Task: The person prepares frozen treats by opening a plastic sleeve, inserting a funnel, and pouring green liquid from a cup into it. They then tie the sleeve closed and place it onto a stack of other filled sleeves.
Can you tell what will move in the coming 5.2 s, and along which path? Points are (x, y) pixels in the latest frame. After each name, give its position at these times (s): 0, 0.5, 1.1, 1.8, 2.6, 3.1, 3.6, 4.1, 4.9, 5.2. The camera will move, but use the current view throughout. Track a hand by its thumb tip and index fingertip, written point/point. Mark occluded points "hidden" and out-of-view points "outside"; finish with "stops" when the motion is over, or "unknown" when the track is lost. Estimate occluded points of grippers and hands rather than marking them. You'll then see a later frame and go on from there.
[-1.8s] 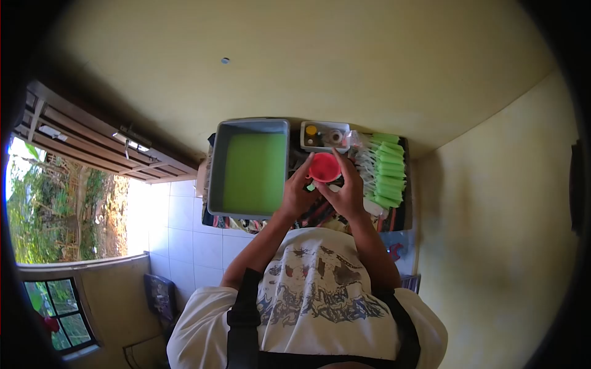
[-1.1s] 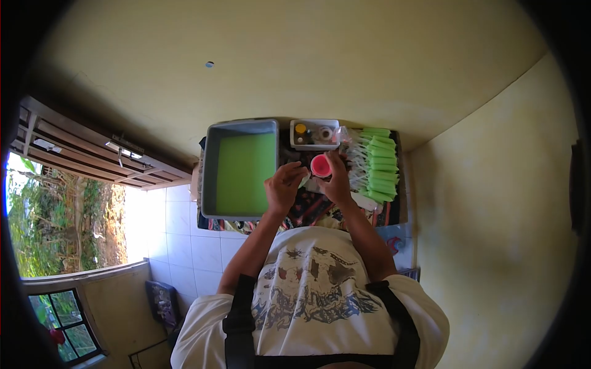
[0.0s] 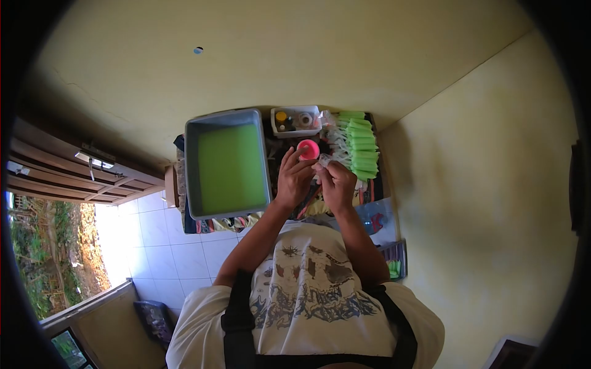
narrow plastic ice-pop sleeve: (316, 166) (317, 177) (339, 177) (371, 180) (365, 175) (354, 182) (340, 185) (340, 163) (335, 160) (332, 159)
left hand: (314, 172)/(317, 164) (317, 179)/(319, 168) (329, 181)/(336, 183) (370, 173)/(368, 175) (354, 170)/(350, 165) (349, 169)/(349, 163) (345, 170)/(346, 162) (335, 162)/(335, 163) (330, 160)/(327, 156) (327, 163)/(327, 158)
right hand: (318, 166)/(317, 164) (333, 176)/(330, 173) (356, 200)/(355, 196) (362, 168)/(357, 163) (357, 170)/(359, 165) (351, 172)/(352, 167) (344, 172)/(340, 173) (343, 163)/(346, 158) (340, 160)/(336, 159) (334, 156)/(329, 156)

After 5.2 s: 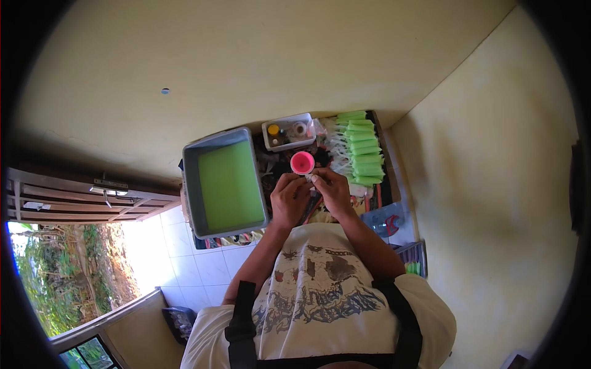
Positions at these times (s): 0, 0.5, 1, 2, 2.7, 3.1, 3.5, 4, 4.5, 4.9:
narrow plastic ice-pop sleeve: (311, 180) (311, 198) (360, 161) hidden hidden hidden hidden hidden hidden hidden
narrow plastic ice-pop sleeve: hidden hidden hidden hidden (309, 185) (307, 185) (315, 183) (331, 174) (331, 187) (317, 193)
left hand: (306, 185)/(305, 179) (308, 192)/(305, 190) (341, 155)/(342, 157) (292, 185)/(291, 177) (270, 196)/(272, 191) (276, 198)/(278, 194) (307, 193)/(300, 174) (329, 185)/(326, 173) (321, 187)/(320, 184) (309, 192)/(313, 189)
right hand: (313, 176)/(310, 175) (321, 185)/(316, 176) (367, 169)/(368, 156) (321, 187)/(318, 179) (305, 191)/(305, 187) (305, 193)/(312, 189) (323, 180)/(324, 176) (336, 172)/(337, 168) (345, 180)/(349, 166) (322, 197)/(317, 185)

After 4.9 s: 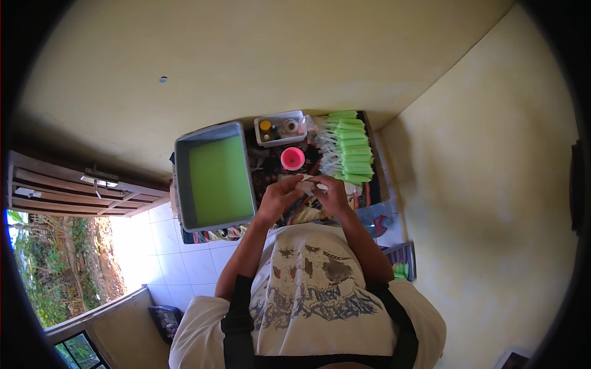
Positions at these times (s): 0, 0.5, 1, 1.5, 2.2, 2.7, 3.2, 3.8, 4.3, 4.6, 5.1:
pink plastic funnel: (293, 159) (292, 158) (290, 158) (291, 163) (268, 180) (256, 182) (256, 181) (228, 184) (180, 199) (176, 201) (175, 202)
translucent plastic cup: hidden hidden hidden (282, 165) (282, 165) (282, 165) (292, 163) (261, 149) (216, 169) (223, 169) (203, 181)
narrow plastic ice-pop sleeve: (307, 185) (279, 186) (271, 189) (273, 184) (264, 200) (266, 197) (267, 195) (245, 196) (195, 219) (191, 221) (190, 221)
left hand: (298, 184)/(303, 181) (270, 188)/(266, 186) (268, 187)/(262, 179) (274, 185)/(265, 178) (266, 196)/(258, 185) (260, 197)/(241, 179) (261, 191)/(245, 179) (235, 195)/(215, 181) (183, 210)/(165, 200) (179, 212)/(161, 202) (179, 213)/(158, 204)
right hand: (311, 190)/(307, 178) (295, 172)/(295, 163) (295, 167)/(296, 161) (305, 174)/(306, 168) (275, 196)/(272, 189) (257, 201)/(257, 195) (293, 176)/(301, 148) (264, 164)/(271, 129) (223, 170)/(211, 157) (220, 182)/(210, 176) (209, 194)/(207, 164)

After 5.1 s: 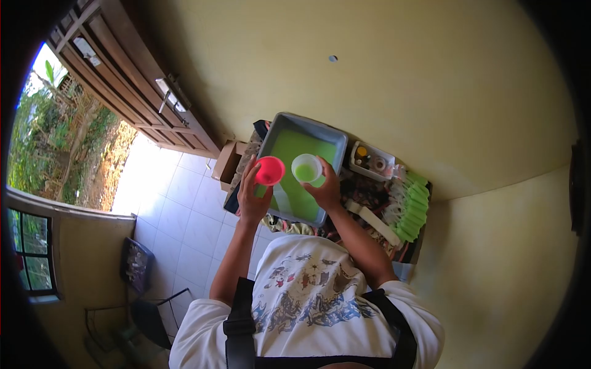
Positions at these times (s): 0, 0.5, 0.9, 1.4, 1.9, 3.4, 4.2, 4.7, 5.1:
pink plastic funnel: (269, 171) (349, 175) (373, 180) hidden hidden (355, 179) (367, 187) stops
translucent plastic cup: (307, 169) (382, 167) (404, 175) (413, 171) (420, 167) (378, 190) hidden hidden hidden
narrow plastic ice-pop sleeve: (282, 198) (348, 206) (375, 205) hidden hidden (344, 195) (372, 203) (381, 208) (394, 212)
left hand: (270, 183)/(261, 163) (346, 188)/(352, 165) (373, 192)/(381, 170) unknown
right hand: (303, 183)/(319, 157) (381, 183)/(396, 152) (406, 187)/(413, 162) (412, 186)/(417, 163) (416, 183)/(416, 163) (366, 201)/(394, 179) (367, 197)/(383, 177) (382, 202)/(381, 198) (400, 205)/(398, 204)

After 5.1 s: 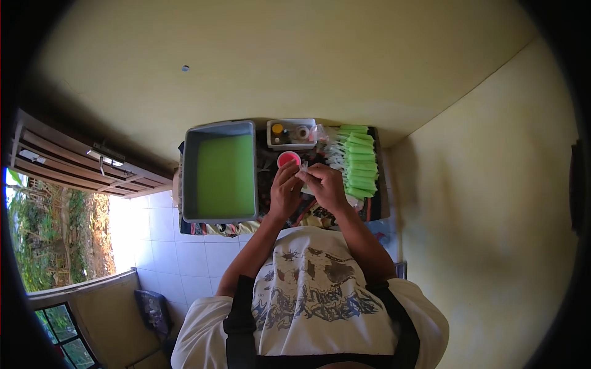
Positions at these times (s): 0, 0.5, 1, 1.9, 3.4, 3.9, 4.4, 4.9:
narrow plastic ice-pop sleeve: (304, 181) (319, 180) (320, 197) (336, 175) (327, 183) (321, 187) (309, 182) (301, 187)
left hand: (302, 180)/(304, 173) (312, 184)/(316, 178) (314, 191)/(322, 197) (333, 180)/(328, 180) (328, 185)/(326, 180) (320, 183)/(320, 175) (307, 183)/(312, 186) (297, 189)/(296, 193)
right hand: (302, 173)/(302, 172) (328, 180)/(322, 181) (321, 199)/(318, 196) (331, 173)/(329, 171) (330, 187)/(330, 181) (322, 187)/(321, 187) (315, 188)/(314, 181) (307, 189)/(305, 188)

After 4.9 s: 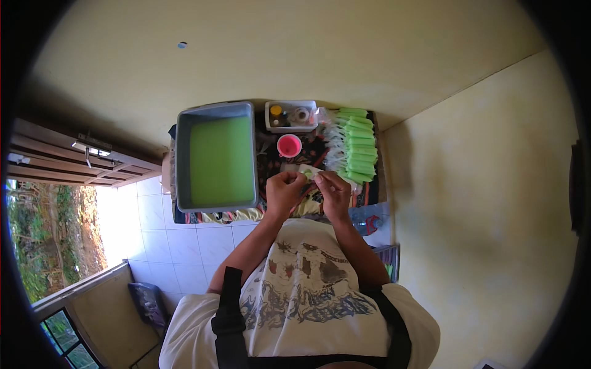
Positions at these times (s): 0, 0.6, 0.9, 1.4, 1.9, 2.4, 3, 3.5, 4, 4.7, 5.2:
narrow plastic ice-pop sleeve: (308, 174) (314, 181) (336, 172) (362, 149) (361, 143) hidden hidden hidden hidden hidden hidden
narrow plastic ice-pop sleeve: hidden hidden hidden hidden hidden (311, 172) (304, 169) (320, 164) (316, 153) (317, 158) (308, 168)
left hand: (305, 176)/(302, 180) (308, 187)/(309, 182) (329, 178)/(332, 175) (353, 141)/(355, 144) (330, 161)/(328, 155) (293, 180)/(294, 175) (288, 186)/(292, 178) (310, 168)/(312, 161) (308, 155)/(306, 151) (307, 172)/(321, 158) (302, 179)/(315, 168)
right hand: (317, 177)/(314, 175) (318, 179)/(318, 177) (347, 167)/(342, 164) (368, 157)/(370, 149) (366, 147)/(366, 138) (310, 178)/(309, 169) (311, 172)/(315, 169) (327, 166)/(326, 153) (320, 164)/(326, 143) (321, 150)/(316, 149) (316, 160)/(307, 155)

